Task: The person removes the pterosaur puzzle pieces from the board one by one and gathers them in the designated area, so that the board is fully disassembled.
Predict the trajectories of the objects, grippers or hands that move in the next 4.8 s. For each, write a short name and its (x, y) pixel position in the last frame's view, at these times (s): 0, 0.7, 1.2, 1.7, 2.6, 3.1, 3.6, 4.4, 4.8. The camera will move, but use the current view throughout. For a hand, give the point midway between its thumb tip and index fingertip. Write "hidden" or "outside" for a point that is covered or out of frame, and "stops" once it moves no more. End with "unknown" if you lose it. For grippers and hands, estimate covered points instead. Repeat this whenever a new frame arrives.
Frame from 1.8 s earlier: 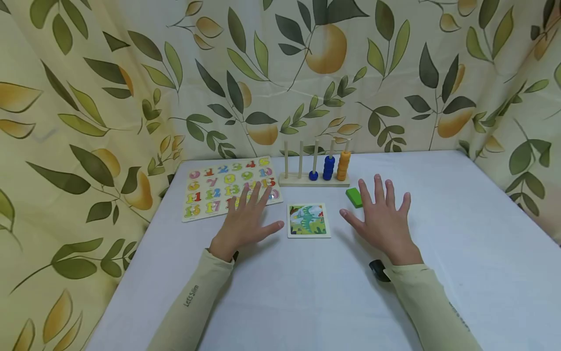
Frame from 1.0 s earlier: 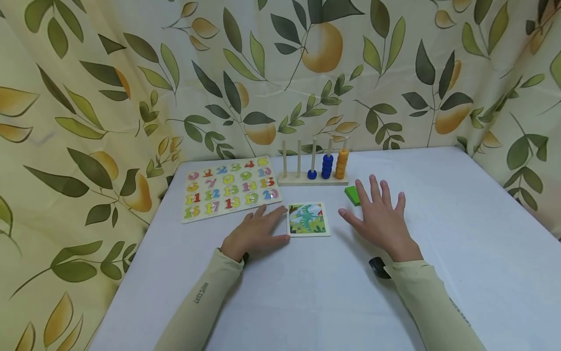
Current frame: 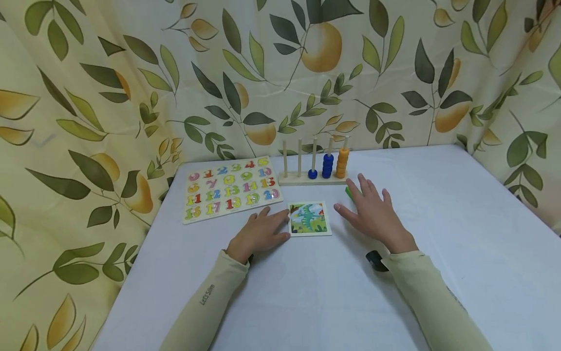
right hand: (350, 195) (330, 187) (311, 195) (306, 203) (305, 205) (307, 207) (306, 206) (303, 205) (303, 212)

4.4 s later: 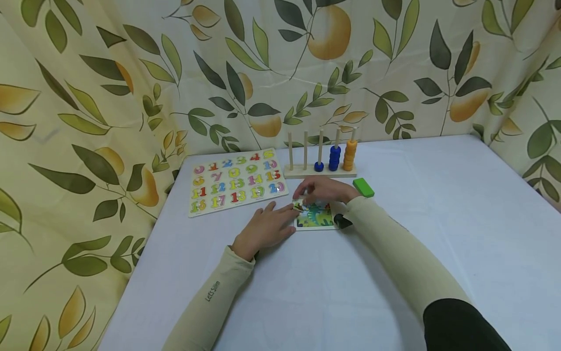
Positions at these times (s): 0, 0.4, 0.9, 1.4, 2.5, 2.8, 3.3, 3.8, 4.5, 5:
brown and green corner puzzle piece: (299, 206) (300, 205) (300, 204) (304, 198) (325, 192) (335, 191) (360, 194) (378, 207) stops
left hand: (307, 221) (308, 221) (307, 221) (308, 221) (309, 235) stops
right hand: (308, 200) (309, 207) (310, 205) (313, 195) (338, 186) (349, 187) (372, 188) (390, 201) (389, 205) (390, 200)

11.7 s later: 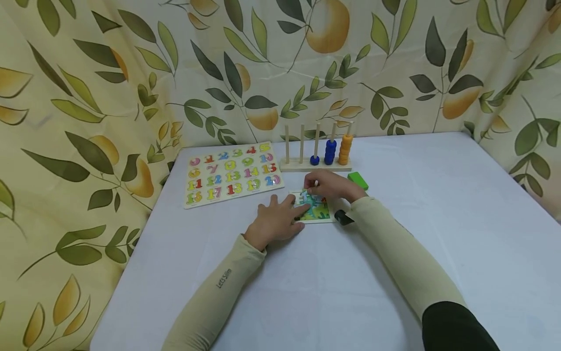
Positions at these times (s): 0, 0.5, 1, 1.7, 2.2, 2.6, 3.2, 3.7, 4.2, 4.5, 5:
teal and white pterosaur puzzle piece: (310, 195) (311, 194) (309, 195) (308, 196) (307, 196) (307, 189) (314, 190) (333, 192) (362, 196) (381, 197) (394, 203)
right hand: (317, 192) (317, 192) (318, 192) (317, 192) (316, 192) (317, 186) (324, 185) (345, 187) (376, 191) (395, 192) (406, 196)

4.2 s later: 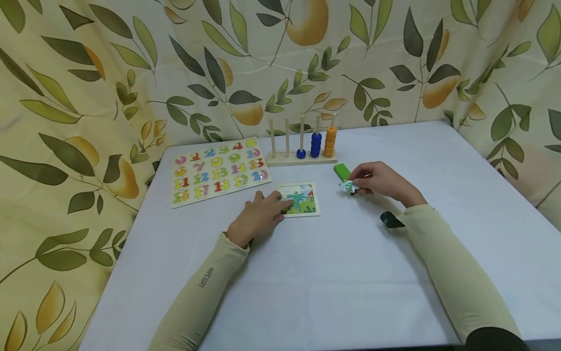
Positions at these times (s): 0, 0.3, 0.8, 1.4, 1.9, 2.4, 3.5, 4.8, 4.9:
teal and white pterosaur puzzle piece: (347, 187) (365, 188) (377, 193) stops
right hand: (360, 182) (379, 182) (390, 186) (386, 182) (384, 165) (347, 166) (314, 188) stops

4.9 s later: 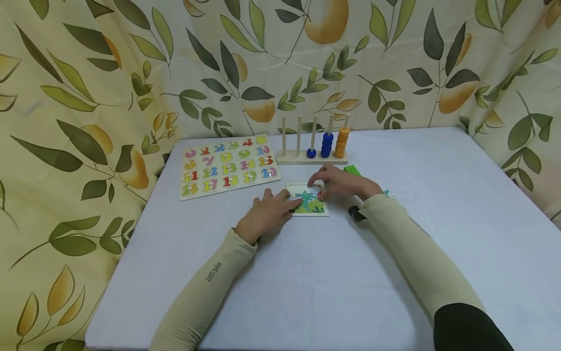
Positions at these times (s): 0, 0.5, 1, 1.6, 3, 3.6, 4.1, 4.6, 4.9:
pale blue corner puzzle piece: (316, 189) (315, 188) (317, 187) (317, 184) (341, 177) (373, 180) (393, 184) (407, 191) (409, 194)
right hand: (324, 192) (323, 191) (324, 189) (328, 183) (354, 174) (384, 176) (404, 178) (419, 186) (421, 189)

